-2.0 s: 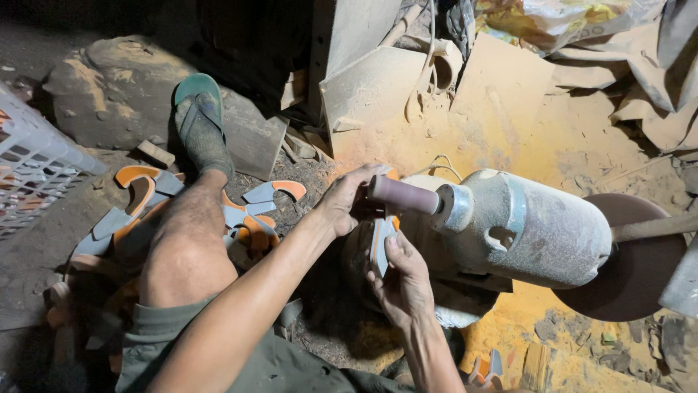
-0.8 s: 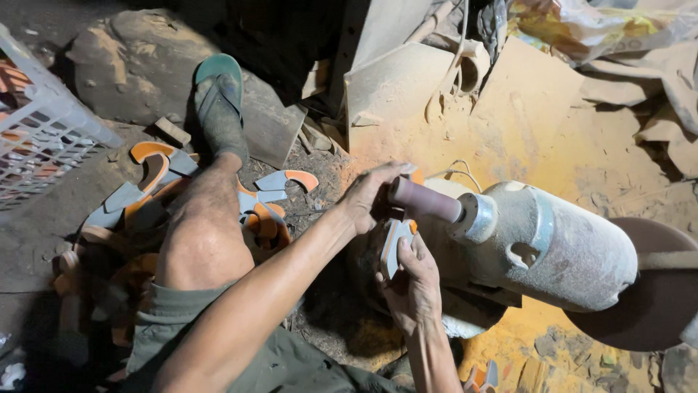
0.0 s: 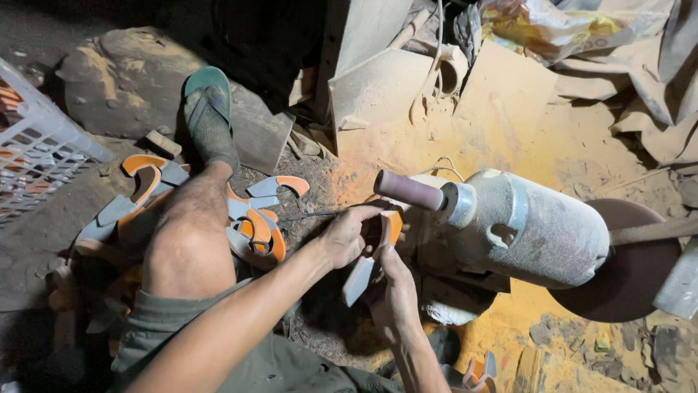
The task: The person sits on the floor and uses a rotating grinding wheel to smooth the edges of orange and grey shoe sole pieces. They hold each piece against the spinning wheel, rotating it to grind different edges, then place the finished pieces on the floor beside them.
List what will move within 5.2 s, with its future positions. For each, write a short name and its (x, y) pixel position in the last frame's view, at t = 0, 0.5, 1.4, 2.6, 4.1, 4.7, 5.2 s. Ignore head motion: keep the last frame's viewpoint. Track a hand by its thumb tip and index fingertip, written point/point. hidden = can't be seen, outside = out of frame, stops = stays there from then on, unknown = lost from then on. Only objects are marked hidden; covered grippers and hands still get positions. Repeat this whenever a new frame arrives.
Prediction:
curved orange and grey sole piece: (381, 249) (380, 238) (369, 224) (409, 172) (401, 174) (380, 210) (392, 229)
left hand: (381, 207)/(398, 215) (380, 203)/(391, 213) (373, 198)/(386, 192) (391, 189)/(401, 182) (392, 194)/(402, 192) (357, 220)/(366, 209) (386, 213)/(395, 193)
right hand: (391, 249)/(371, 249) (391, 225)/(368, 236) (358, 251)/(351, 259) (373, 212)/(369, 217) (389, 219)/(391, 232) (413, 220)/(391, 220) (369, 233)/(372, 242)

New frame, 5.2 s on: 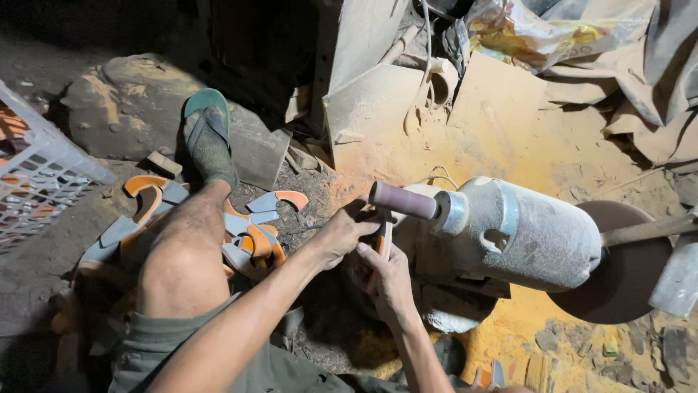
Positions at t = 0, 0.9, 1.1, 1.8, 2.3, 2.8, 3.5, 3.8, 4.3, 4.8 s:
curved orange and grey sole piece: (385, 240) (390, 219) (391, 218) (387, 241) (388, 219) (385, 230) (391, 226) (391, 216) (388, 235) (385, 237)
left hand: (378, 225)/(387, 204) (384, 202)/(393, 192) (385, 201)/(394, 193) (381, 222)/(391, 225) (379, 191)/(391, 179) (381, 199)/(391, 194) (377, 209)/(387, 205) (385, 188)/(397, 179) (377, 221)/(388, 225) (378, 215)/(378, 228)
right hand: (362, 245)/(366, 253) (372, 226)/(373, 238) (370, 225)/(373, 239) (364, 252)/(363, 265) (370, 224)/(369, 240) (366, 232)/(368, 246) (371, 231)/(374, 244) (373, 222)/(375, 236) (367, 240)/(370, 257) (370, 246)/(371, 258)

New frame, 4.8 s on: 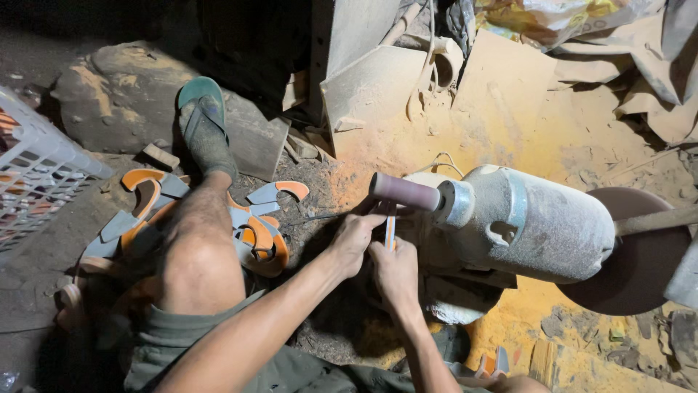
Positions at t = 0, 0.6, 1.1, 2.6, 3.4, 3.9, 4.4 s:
curved orange and grey sole piece: (390, 234) (398, 220) (392, 237) (385, 252) (386, 228) (385, 255) (385, 264)
left hand: (383, 211)/(384, 224) (390, 191)/(400, 192) (384, 218)/(393, 210) (375, 212)/(386, 226) (380, 174)/(391, 186) (382, 218)/(391, 229) (386, 221)/(403, 228)
right hand: (375, 243)/(376, 256) (385, 226)/(388, 242) (366, 246)/(365, 260) (394, 222)/(382, 235) (398, 204)/(384, 210) (402, 226)/(381, 240) (401, 241)/(383, 253)

